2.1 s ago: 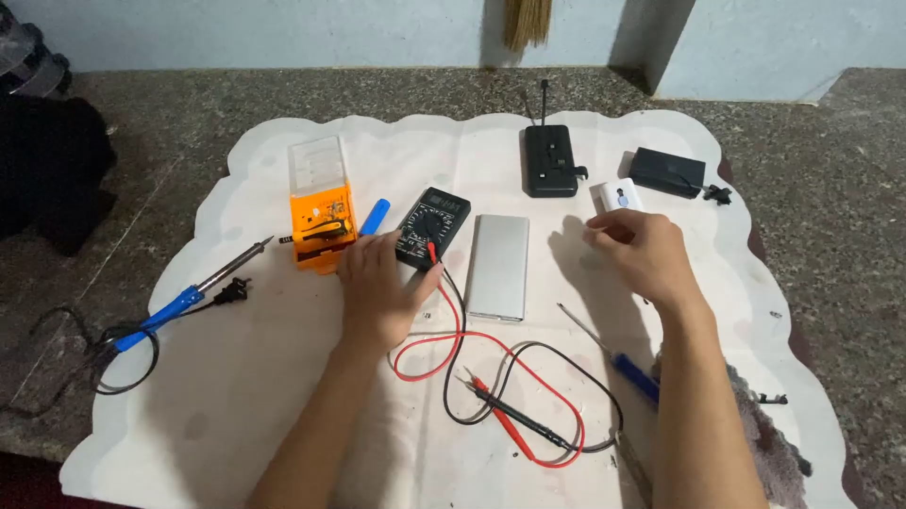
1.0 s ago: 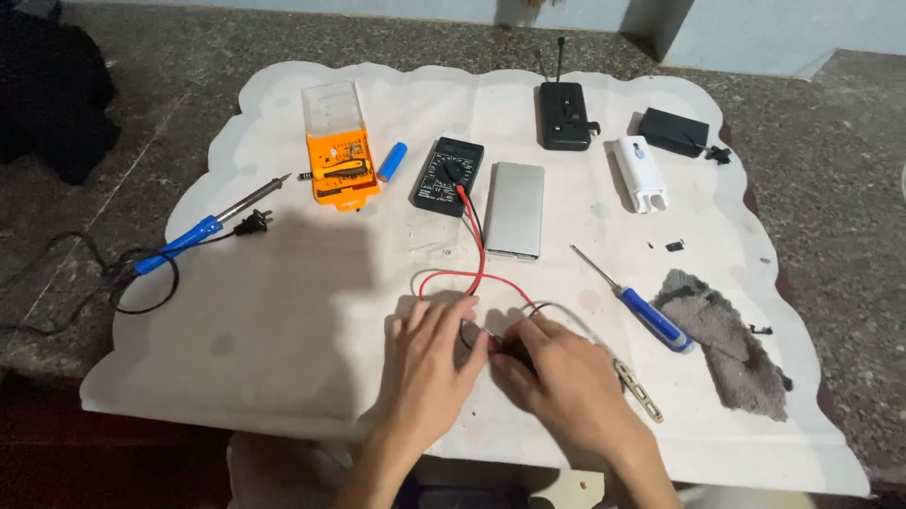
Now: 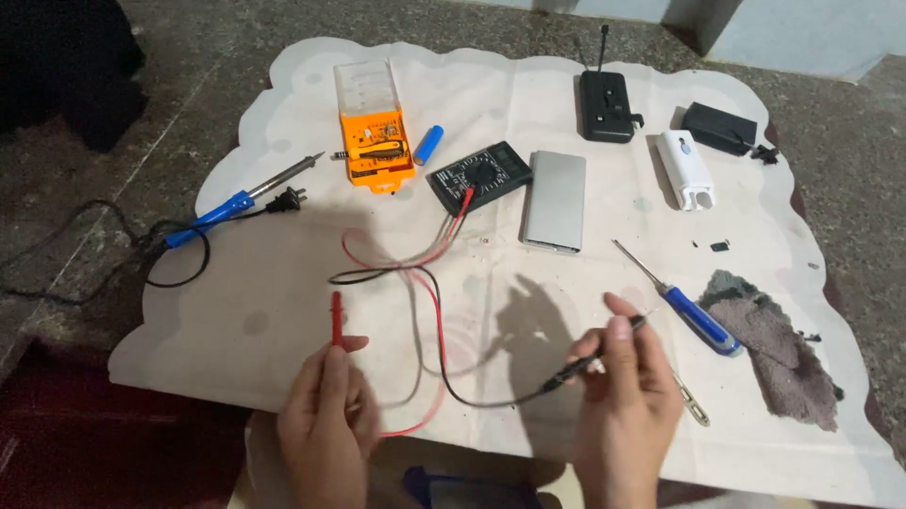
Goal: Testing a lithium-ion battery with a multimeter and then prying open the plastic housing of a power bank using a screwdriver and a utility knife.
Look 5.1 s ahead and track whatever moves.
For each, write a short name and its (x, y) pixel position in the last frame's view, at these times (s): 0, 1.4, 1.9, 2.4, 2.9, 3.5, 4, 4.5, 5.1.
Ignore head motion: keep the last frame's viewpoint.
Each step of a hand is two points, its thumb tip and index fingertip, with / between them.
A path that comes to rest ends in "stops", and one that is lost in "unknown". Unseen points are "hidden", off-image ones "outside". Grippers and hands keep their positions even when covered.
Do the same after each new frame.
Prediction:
red test probe: (337, 320) (382, 185) (390, 166) (496, 348) (530, 392) (519, 371) (519, 374) (516, 363) (517, 366)
black test probe: (592, 356) (435, 132) (588, 328) (625, 337) (618, 323) (624, 337) (614, 365) (613, 370) (612, 381)
blue cylindrical battery: (428, 144) (418, 141) (547, 328) (576, 352) stops
left hand: (335, 351)/(366, 345) (367, 192)/(376, 190) (374, 187)/(378, 201) (497, 376)/(504, 344) (530, 409)/(534, 393) (515, 387)/(518, 366) (518, 388)/(521, 368) (515, 380)/(519, 358) (513, 380)/(515, 362)
right hand: (618, 327)/(606, 298) (438, 148)/(422, 130) (556, 344)/(556, 317) (636, 364)/(619, 337) (619, 340)/(615, 315) (643, 350)/(607, 348) (632, 386)/(617, 361) (630, 391)/(616, 368) (630, 405)/(614, 380)

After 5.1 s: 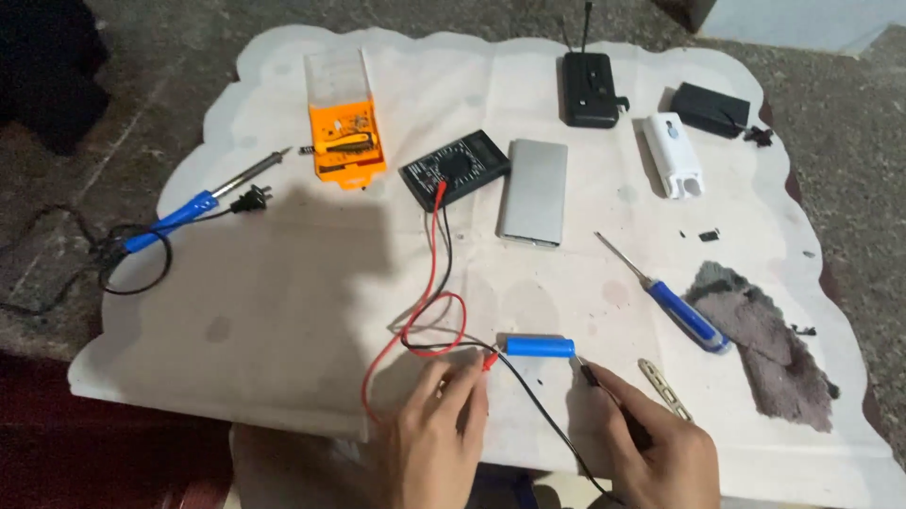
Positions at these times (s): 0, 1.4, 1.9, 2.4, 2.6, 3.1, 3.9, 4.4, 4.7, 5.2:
red test probe: (488, 362) (489, 363) (491, 365) (524, 392) (439, 382) (469, 392) (471, 322) stops
black test probe: (589, 376) (589, 374) (590, 374) (579, 344) (591, 346) (638, 390) (623, 329) (615, 328) stops
blue cylindrical battery: (539, 346) (539, 346) (539, 346) (560, 348) (556, 350) (566, 393) (562, 334) stops
left hand: (478, 379)/(481, 359) (480, 385)/(482, 359) (484, 389)/(485, 361) (512, 410)/(518, 385) (456, 384)/(457, 362) (535, 413)/(533, 375) (532, 356)/(534, 323) stops
right hand: (604, 402)/(590, 375) (606, 408)/(597, 371) (604, 404)/(595, 373) (548, 351)/(566, 328) (556, 365)/(557, 332) (564, 426)/(583, 370) (564, 367)/(582, 330) stops

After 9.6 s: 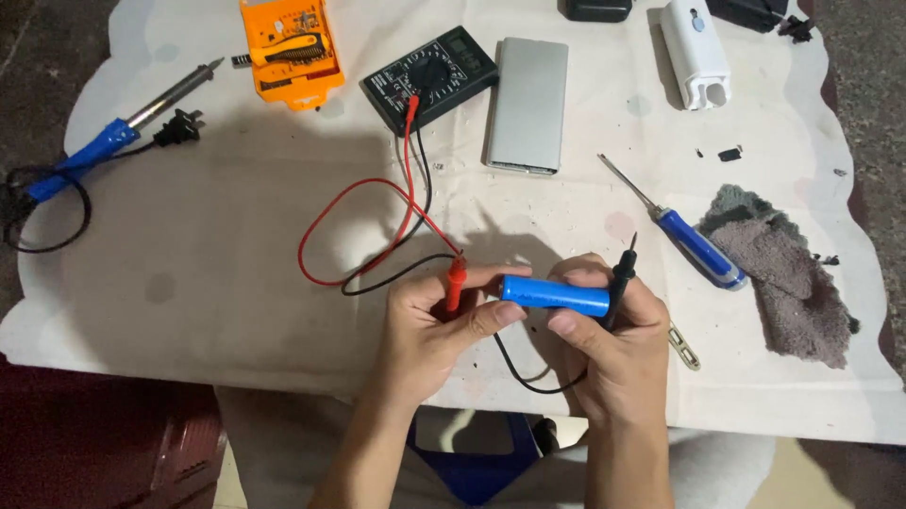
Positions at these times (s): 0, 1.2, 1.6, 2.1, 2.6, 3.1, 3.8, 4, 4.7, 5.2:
red test probe: (454, 284) (450, 285) (439, 293) (453, 289) (466, 342) (504, 332) (475, 259) (484, 257) (487, 260) (428, 257)
black test probe: (620, 280) (615, 277) (553, 276) (584, 274) (563, 244) (576, 239) (641, 274) (640, 280) (628, 285) (634, 261)
blue cylindrical battery: (555, 296) (552, 295) (511, 282) (556, 308) (524, 282) (551, 279) (551, 269) (551, 271) (544, 277) (540, 262)
left hand: (516, 310)/(520, 272) (516, 313)/(520, 272) (525, 311)/(507, 272) (519, 300)/(521, 269) (560, 311)/(532, 279) (580, 288)/(550, 257) (516, 237)/(521, 278) (524, 237)/(532, 273) (526, 237)/(534, 268) (494, 240)/(494, 237)
right hand: (552, 320)/(571, 283) (551, 318)/(568, 276) (513, 292)/(528, 250) (524, 321)/(537, 286) (538, 264)/(517, 244) (556, 259)/(528, 243) (595, 285)/(579, 255) (584, 290)/(571, 259) (564, 306)/(562, 273) (597, 273)/(571, 247)

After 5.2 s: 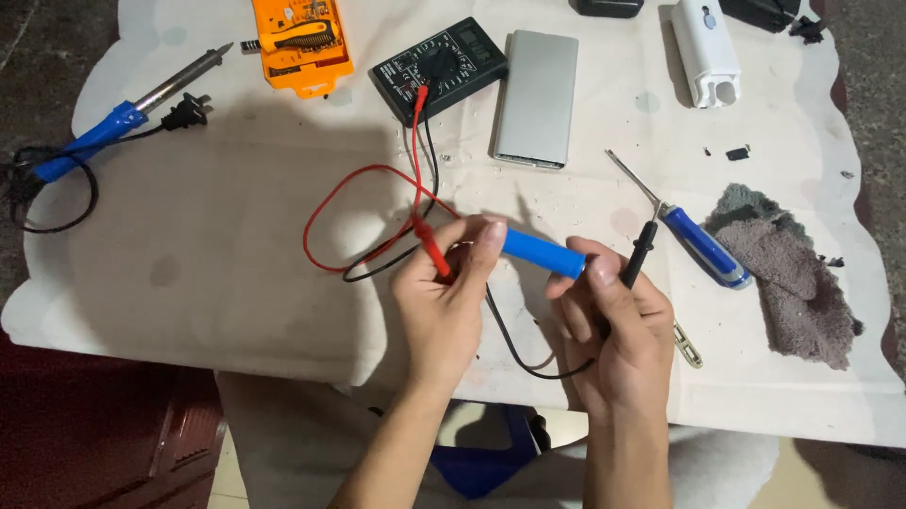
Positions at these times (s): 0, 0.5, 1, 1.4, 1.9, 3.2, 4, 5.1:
red test probe: (430, 246) (474, 279) (503, 287) (496, 303) (495, 314) (444, 267) (460, 266) (399, 199)
black test probe: (637, 254) (653, 246) (639, 247) (634, 248) (632, 248) (585, 246) (612, 259) (603, 246)
blue cylindrical battery: (542, 253) (578, 271) (580, 294) (575, 300) (571, 306) (518, 242) (527, 246) (564, 265)
left hand: (497, 230)/(497, 228) (580, 332)/(564, 262) (595, 341)/(575, 232) (589, 342)/(566, 247) (591, 337)/(561, 245) (552, 290)/(504, 203) (556, 292)/(516, 204) (388, 231)/(430, 197)
right hand: (600, 265)/(574, 240) (605, 253)/(595, 225) (597, 262)/(576, 243) (590, 266)/(573, 246) (598, 261)/(565, 255) (570, 257)/(559, 227) (588, 277)/(579, 232) (572, 261)/(556, 225)

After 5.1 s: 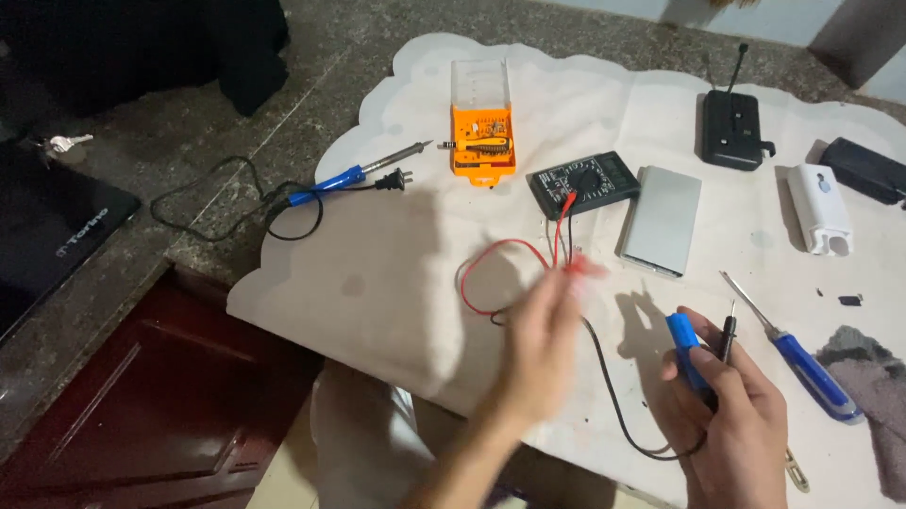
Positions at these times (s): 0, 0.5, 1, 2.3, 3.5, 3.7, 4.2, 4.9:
red test probe: (580, 269) (390, 199) hidden hidden (458, 273) (478, 286) (535, 324) hidden
black test probe: (725, 344) (698, 339) (688, 344) (688, 321) hidden hidden (630, 297) (684, 311)
blue cylindrical battery: (689, 351) (661, 341) (649, 336) (597, 314) (606, 311) (619, 293) (599, 292) (615, 313)
blue-handled soldering iron: (353, 175) (353, 175) (353, 175) (353, 175) (353, 175) (357, 175) (364, 176) (373, 175)
black power plug with cord: (392, 181) (394, 180) (397, 176) hidden (451, 259) (481, 277) (537, 301) (549, 313)
left hand: (572, 287)/(599, 272) (392, 203)/(398, 188) (411, 189)/(408, 183) (401, 187)/(397, 204) (460, 272)/(458, 262) (483, 291)/(488, 280) (545, 313)/(549, 306) (570, 334)/(572, 327)
right hand: (696, 349)/(680, 319) (666, 346)/(659, 315) (657, 346)/(652, 320) (678, 324)/(646, 279) (607, 349)/(598, 278) (606, 332)/(620, 270) (568, 312)/(614, 282) (658, 300)/(650, 281)

